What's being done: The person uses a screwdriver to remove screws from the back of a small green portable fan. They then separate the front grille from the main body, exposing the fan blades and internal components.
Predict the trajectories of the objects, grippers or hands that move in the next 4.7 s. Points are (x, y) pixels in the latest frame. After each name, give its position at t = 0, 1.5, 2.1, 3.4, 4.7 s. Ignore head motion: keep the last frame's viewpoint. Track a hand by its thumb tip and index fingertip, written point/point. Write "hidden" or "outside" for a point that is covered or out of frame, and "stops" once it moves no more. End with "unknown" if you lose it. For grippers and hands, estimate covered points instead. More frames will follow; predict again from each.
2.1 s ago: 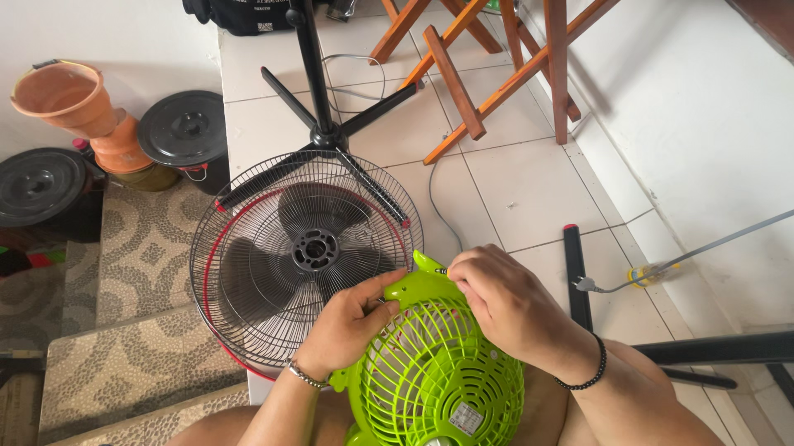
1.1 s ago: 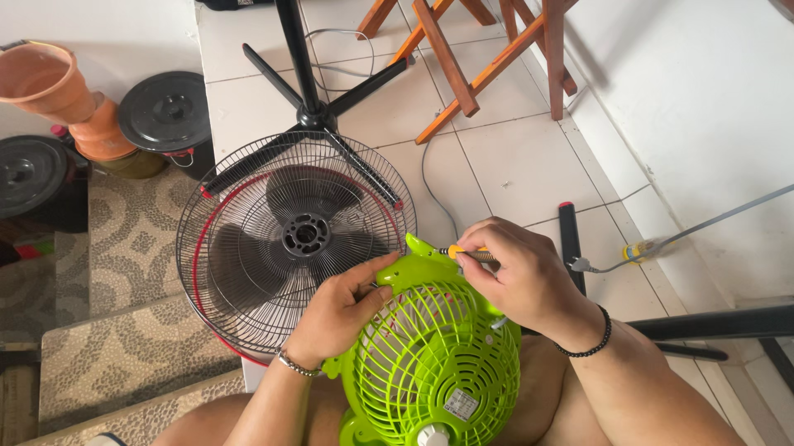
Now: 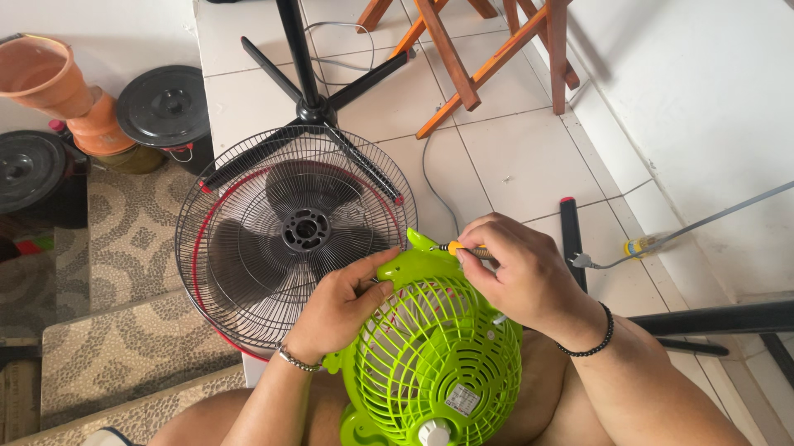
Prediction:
small green portable fan: (428, 348) (433, 339) (436, 340) (433, 346) (419, 384)
yellow and black screwdriver: (466, 250) (529, 200) (532, 212) (522, 188) (446, 253)
left hand: (391, 290)/(398, 252) (381, 286)/(386, 249) (383, 291)/(386, 254) (390, 288)/(399, 255) (297, 308)/(323, 266)
right hand: (460, 251)/(468, 245) (530, 193)/(534, 191) (521, 188)/(521, 198) (500, 168)/(508, 178) (426, 276)/(417, 270)

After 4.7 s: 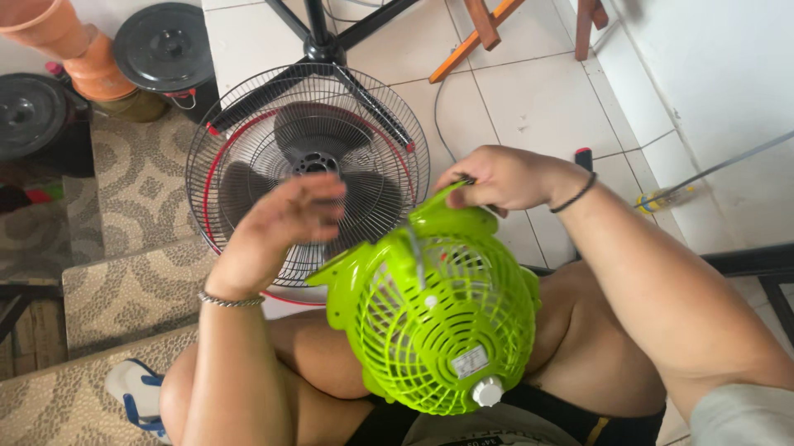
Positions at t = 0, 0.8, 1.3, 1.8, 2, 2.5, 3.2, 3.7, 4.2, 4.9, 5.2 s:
small green portable fan: (437, 310) (418, 308) (417, 301) (420, 306) (420, 306) (420, 307) (420, 304) (420, 306) (421, 308) stops
yellow and black screwdriver: (469, 182) (490, 175) (442, 177) (411, 196) (402, 204) (391, 209) (395, 206) (421, 190) (406, 197) (397, 211) (393, 211)
left hand: (318, 228)/(343, 190) (399, 222)/(408, 199) (399, 219)/(411, 186) (399, 221)/(409, 191) (396, 219)/(407, 197) (396, 218)/(408, 197) (398, 217)/(407, 200) (401, 218)/(407, 192) (403, 221)/(408, 195) stops
right hand: (447, 203)/(436, 202) (486, 200)/(461, 158) (438, 189)/(440, 160) (403, 210)/(403, 180) (392, 233)/(390, 211) (383, 248)/(385, 222) (402, 243)/(384, 218) (428, 192)/(432, 172) (416, 196)/(416, 180) (403, 239)/(394, 213) (405, 221)/(393, 208)

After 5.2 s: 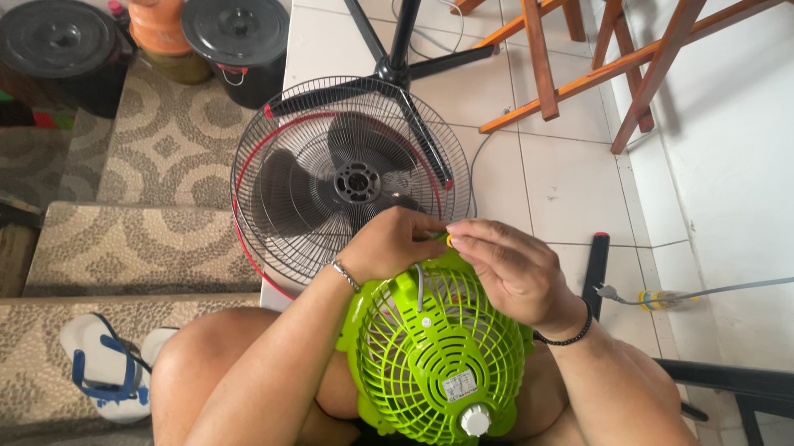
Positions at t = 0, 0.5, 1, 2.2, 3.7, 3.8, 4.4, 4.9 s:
yellow and black screwdriver: (452, 239) (453, 233) (462, 239) (457, 233) (467, 231) (469, 235) (466, 229) (472, 234)
left hand: (445, 250)/(451, 231) (443, 249)/(450, 232) (444, 249)/(451, 230) (441, 246)/(447, 227) (440, 248)/(439, 206) (440, 248)/(440, 208) (441, 249)/(449, 215) (441, 249)/(450, 217)
right hand: (457, 251)/(456, 236) (463, 258)/(456, 236) (451, 270)/(457, 238) (458, 255)/(458, 239) (468, 251)/(478, 223) (461, 248)/(478, 225) (464, 252)/(465, 226) (467, 235)/(480, 215)

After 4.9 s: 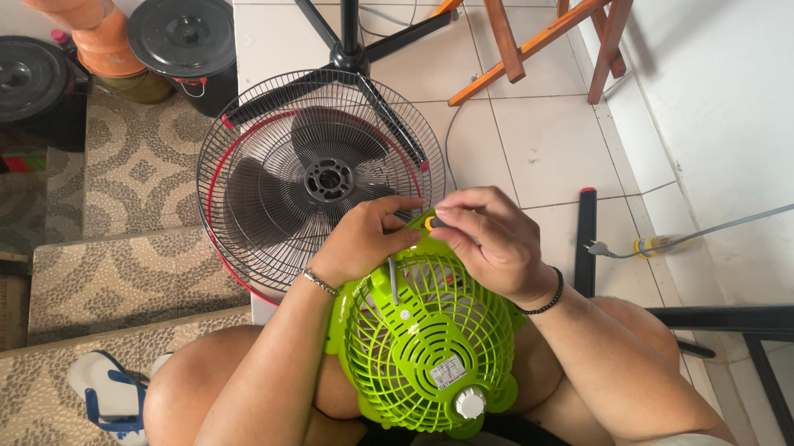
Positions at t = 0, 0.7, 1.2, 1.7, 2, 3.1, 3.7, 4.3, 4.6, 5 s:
small green portable fan: (424, 328) (424, 325) (424, 326) (421, 325) (415, 320) (408, 303) (425, 311) (432, 309) (431, 311) (420, 322)
yellow and black screwdriver: (435, 223) (434, 220) (440, 219) (500, 171) (565, 118) (542, 187) (544, 201) (535, 203) (528, 205) (510, 211)
left hand: (416, 240)/(421, 205) (414, 240)/(418, 207) (415, 240)/(419, 207) (412, 238)/(418, 205) (402, 237)/(405, 204) (359, 249)/(363, 236) (404, 236)/(404, 237) (417, 233)/(414, 237) (415, 233)/(415, 232) (409, 235)/(409, 235)
right hand: (433, 225)/(439, 203) (436, 228)/(440, 199) (446, 221)/(449, 199) (521, 167)/(536, 140) (589, 107)/(600, 96) (550, 184)/(541, 172) (537, 179)/(535, 180) (526, 170)/(528, 176) (528, 162)/(547, 157) (505, 222)/(496, 203)

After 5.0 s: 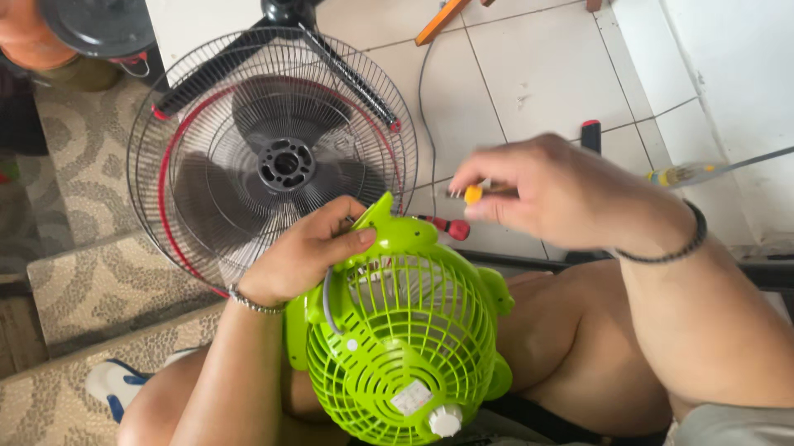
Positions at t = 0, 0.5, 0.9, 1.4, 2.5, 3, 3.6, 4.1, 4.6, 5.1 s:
yellow and black screwdriver: (481, 193) (444, 236) (420, 244) (415, 250) (409, 239) (406, 253) (409, 247) (402, 238) (402, 241) (410, 234)
left hand: (371, 233)/(375, 229) (373, 237)/(372, 233) (373, 238)/(368, 232) (372, 236)/(367, 231) (370, 233)/(369, 233) (363, 231)/(366, 230) (364, 217)/(369, 221) stops
right hand: (477, 208)/(462, 187) (442, 242)/(444, 234) (413, 256)/(411, 236) (423, 273)/(424, 248) (420, 264)/(409, 248) (422, 266)/(405, 248) (402, 275)/(396, 257) (415, 245)/(403, 230) (412, 255)/(394, 236) (406, 244)/(404, 220)

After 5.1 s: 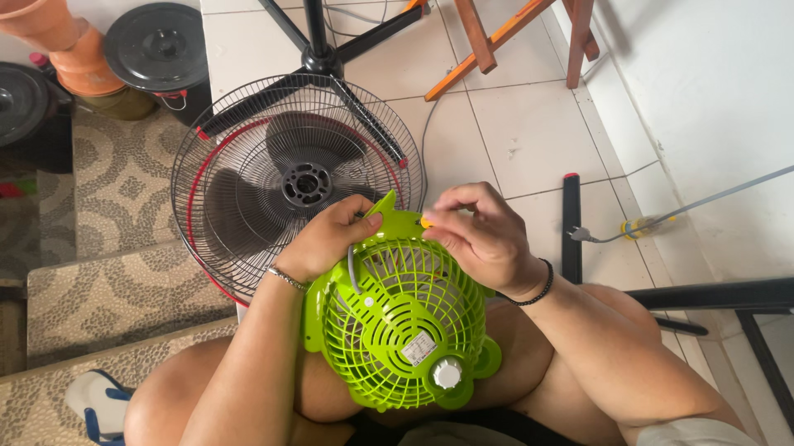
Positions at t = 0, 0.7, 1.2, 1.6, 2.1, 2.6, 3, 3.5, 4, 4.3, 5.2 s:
small green portable fan: (398, 311) (400, 312) (400, 313) (399, 313) (402, 304) (406, 292) (413, 290) (415, 291) (410, 291) (411, 293) (398, 309)
yellow and black screwdriver: (428, 222) (422, 220) (436, 212) (460, 189) (564, 104) (540, 137) (523, 164) (536, 161) hidden hidden (487, 124)
right hand: (422, 233)/(426, 207) (423, 237)/(417, 207) (443, 213)/(439, 189) (468, 196)/(478, 160) (579, 103)/(595, 84) (549, 131)/(546, 133) (531, 162)/(531, 154) (528, 156)/(524, 163) (520, 155)/(520, 162) (518, 154)/(523, 156) (473, 134)/(466, 118)

